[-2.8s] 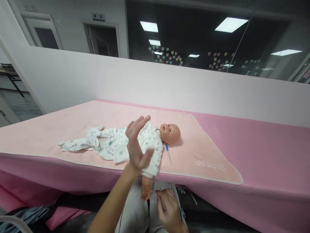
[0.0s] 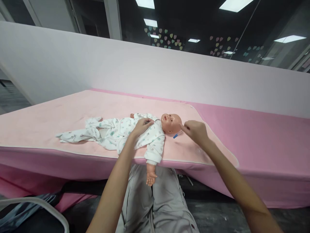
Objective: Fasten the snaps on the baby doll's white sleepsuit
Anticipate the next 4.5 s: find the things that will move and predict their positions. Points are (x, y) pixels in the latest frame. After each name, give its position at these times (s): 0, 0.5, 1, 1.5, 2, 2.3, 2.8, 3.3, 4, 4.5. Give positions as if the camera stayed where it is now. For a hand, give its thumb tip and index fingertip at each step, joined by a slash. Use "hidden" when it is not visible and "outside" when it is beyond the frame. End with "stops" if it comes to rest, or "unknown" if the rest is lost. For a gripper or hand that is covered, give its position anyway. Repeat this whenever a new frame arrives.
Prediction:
blue and white thermometer: (178, 133) (174, 140) (177, 140) stops
white patterned sleepsuit: (120, 133) (120, 133) (129, 130) stops
left hand: (154, 122)/(154, 123) (151, 120)/(153, 123) (149, 122)/(150, 124) (151, 120)/(152, 122) (151, 121)/(152, 122) (151, 120)/(151, 123) (151, 120)/(151, 122) (151, 120)/(151, 122) (150, 121)/(152, 122) (142, 119)/(145, 120)
right hand: (181, 124)/(189, 132) (173, 141)/(173, 139) (147, 123)/(144, 119) (152, 127)/(147, 117) (153, 127)/(148, 117) (154, 127)/(148, 116) (154, 125)/(147, 116) (153, 126)/(146, 117) (152, 124)/(147, 120) (156, 124)/(151, 118)

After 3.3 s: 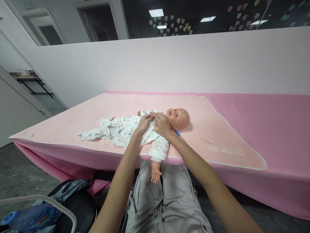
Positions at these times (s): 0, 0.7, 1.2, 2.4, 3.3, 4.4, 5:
left hand: (155, 116)/(156, 119) (154, 117)/(156, 119) (145, 116)/(149, 116) (144, 124)/(146, 124) (138, 128)/(140, 129) (139, 128)/(139, 126) (139, 128)/(139, 127)
right hand: (157, 122)/(150, 113) (157, 120)/(151, 117) (160, 120)/(155, 115) (147, 126)/(145, 127) (148, 125)/(146, 126) (137, 132)/(140, 131) (138, 131)/(140, 131)

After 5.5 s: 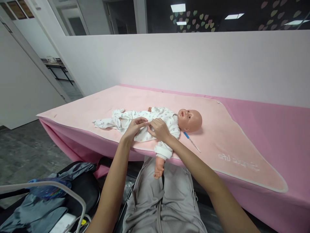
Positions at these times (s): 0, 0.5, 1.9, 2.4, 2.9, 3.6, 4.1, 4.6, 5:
blue and white thermometer: (191, 141) (191, 141) hidden (190, 140) (168, 112) hidden hidden hidden hidden
white patterned sleepsuit: (137, 124) (138, 125) (141, 127) (141, 124) (139, 124) (144, 127) (142, 126) (145, 127) (145, 127)
left hand: (149, 123)/(148, 122) (149, 122)/(148, 121) (150, 114)/(151, 117) (166, 114)/(165, 115) (159, 108)/(159, 110) (159, 106)/(159, 109) (161, 109)/(158, 114) stops
right hand: (149, 126)/(150, 128) (148, 126)/(150, 128) (168, 131)/(164, 129) (199, 150)/(198, 152) (175, 112)/(175, 117) (169, 121)/(167, 120) (166, 125)/(165, 126) (202, 100)/(198, 100) (195, 104)/(191, 108)

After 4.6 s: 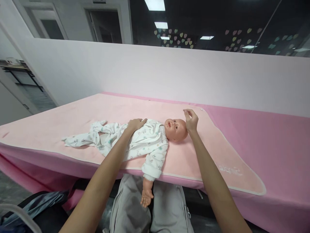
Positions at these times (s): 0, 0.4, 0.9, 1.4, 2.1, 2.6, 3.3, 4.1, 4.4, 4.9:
left hand: (147, 119)/(143, 124) (146, 119)/(143, 123) (146, 119)/(142, 124) (146, 119)/(142, 123) (145, 119)/(142, 123) (145, 119)/(142, 123) (145, 119)/(141, 123) (153, 133)/(153, 132) (143, 119)/(147, 121) (145, 121)/(147, 123)
right hand: (187, 110)/(184, 110) (181, 114)/(177, 118) (181, 116)/(178, 116) (181, 116)/(178, 116) (183, 117)/(180, 116) (184, 117)/(180, 118) (185, 116)/(181, 118) (184, 116)/(181, 117) (155, 128)/(153, 128) (157, 121)/(161, 124)

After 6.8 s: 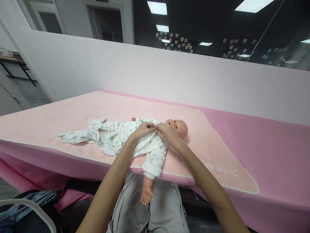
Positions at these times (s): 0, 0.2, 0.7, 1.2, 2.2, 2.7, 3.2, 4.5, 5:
left hand: (159, 128)/(158, 130) (158, 127)/(158, 129) (157, 128)/(158, 129) (154, 132)/(157, 130) (153, 130)/(155, 132) (153, 126)/(155, 125) (147, 139)/(149, 134) (145, 138)/(148, 136) (144, 139)/(148, 137)
right hand: (160, 130)/(156, 129) (159, 129)/(156, 129) (159, 131)/(156, 128) (159, 131)/(156, 127) (157, 134)/(153, 131) (157, 133)/(150, 131) (150, 135)/(147, 136) stops

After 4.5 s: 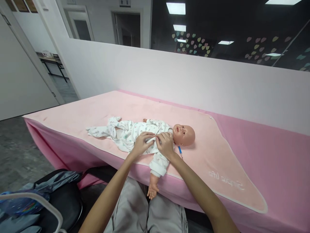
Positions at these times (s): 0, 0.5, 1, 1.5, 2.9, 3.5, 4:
left hand: (154, 140)/(156, 138) (153, 140)/(156, 139) (150, 139)/(154, 139) (153, 140)/(155, 139) (153, 140)/(155, 139) (153, 137)/(154, 138) (145, 145)/(146, 140)
right hand: (157, 138)/(156, 139) (157, 137)/(156, 138) (156, 138)/(155, 139) (156, 139)/(156, 139) (157, 138)/(156, 139) (155, 139)/(155, 137) (146, 141)/(147, 140)

